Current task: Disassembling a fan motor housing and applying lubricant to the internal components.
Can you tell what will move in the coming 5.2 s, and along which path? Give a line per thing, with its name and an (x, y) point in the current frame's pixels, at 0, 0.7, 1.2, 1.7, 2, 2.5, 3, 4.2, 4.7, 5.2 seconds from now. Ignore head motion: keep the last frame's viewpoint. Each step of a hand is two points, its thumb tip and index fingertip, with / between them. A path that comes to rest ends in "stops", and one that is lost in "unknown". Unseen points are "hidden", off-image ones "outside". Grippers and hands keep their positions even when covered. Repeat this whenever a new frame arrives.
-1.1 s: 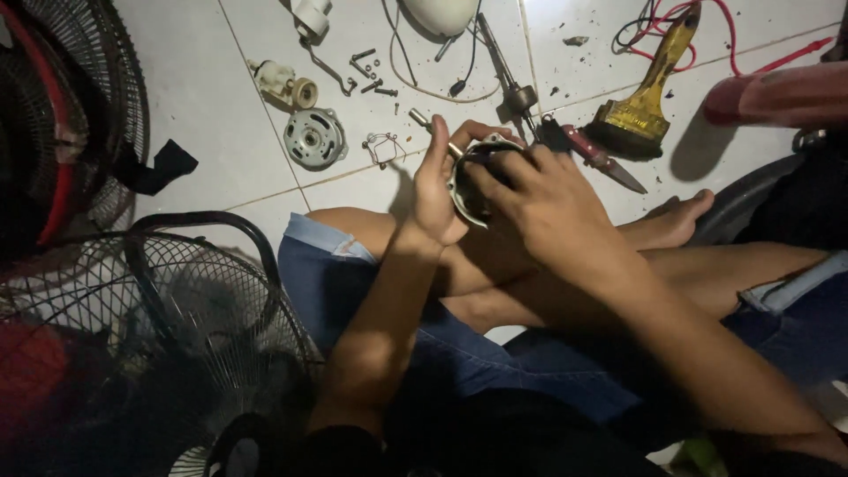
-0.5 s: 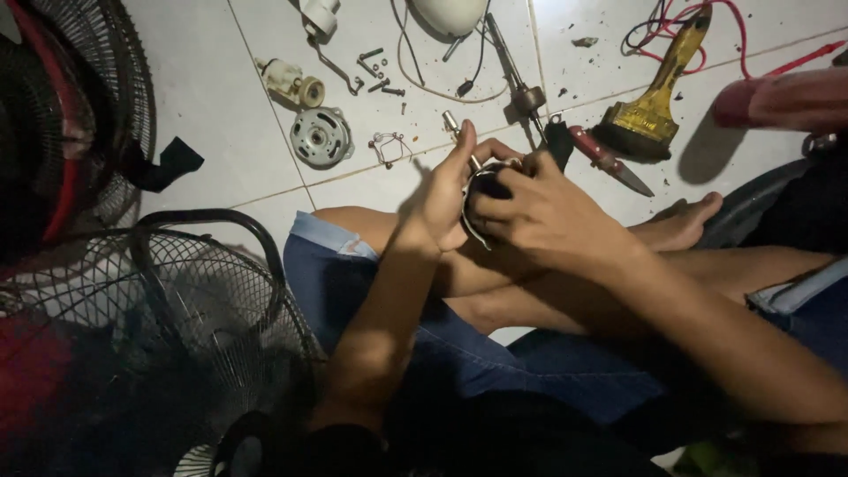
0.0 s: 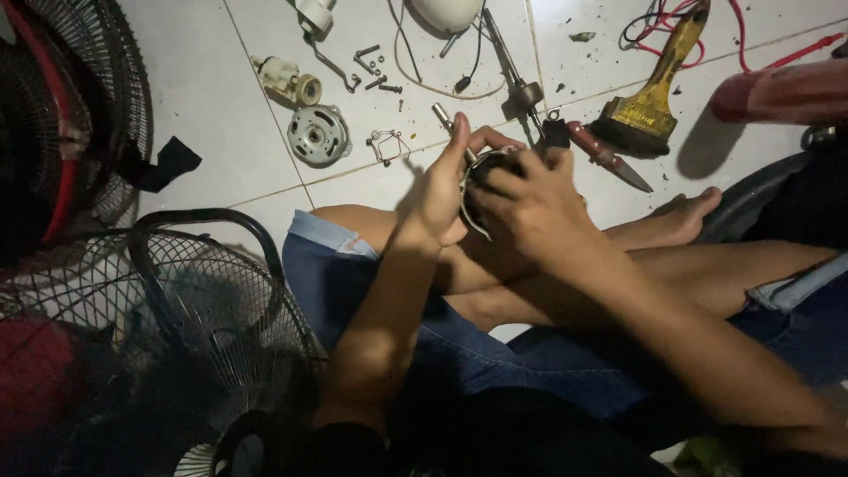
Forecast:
round metal motor housing with pivot pin: (494, 193) (504, 185) (502, 185) (495, 190) (494, 182) (486, 182) (493, 173) (485, 191) (489, 184) (490, 169)
black cleaning cloth: (493, 175) (497, 171) (494, 171) (495, 171) (496, 163) (501, 174) (552, 155) (534, 156) (513, 154) (494, 153)
left hand: (455, 120)/(514, 151) (453, 118)/(514, 139) (450, 117)/(512, 141) (449, 123)/(511, 145) (434, 118)/(505, 135) (420, 118)/(494, 129) (439, 119)/(496, 121) (425, 125)/(493, 115) (463, 139)/(490, 130) (460, 141)/(498, 119)
right hand: (478, 210)/(481, 202) (500, 178)/(499, 167) (494, 193)/(498, 189) (492, 192)/(499, 193) (493, 183)/(494, 179) (515, 182)/(515, 173) (535, 158)/(545, 129) (537, 159)/(557, 130) (491, 182)/(476, 169) (499, 171)/(484, 156)

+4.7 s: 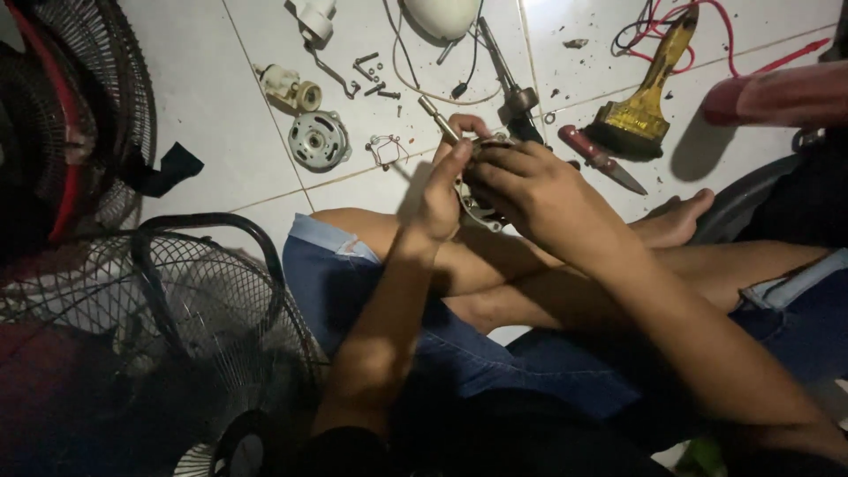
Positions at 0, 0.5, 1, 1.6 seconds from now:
black cleaning cloth: (510, 156) (492, 156) (493, 188) (529, 167)
left hand: (461, 143)/(488, 134) (459, 145)/(497, 123) (453, 155)/(492, 166) (454, 141)/(502, 160)
right hand: (489, 184)/(475, 171) (498, 173)/(483, 159) (498, 197)/(486, 173) (527, 169)/(548, 152)

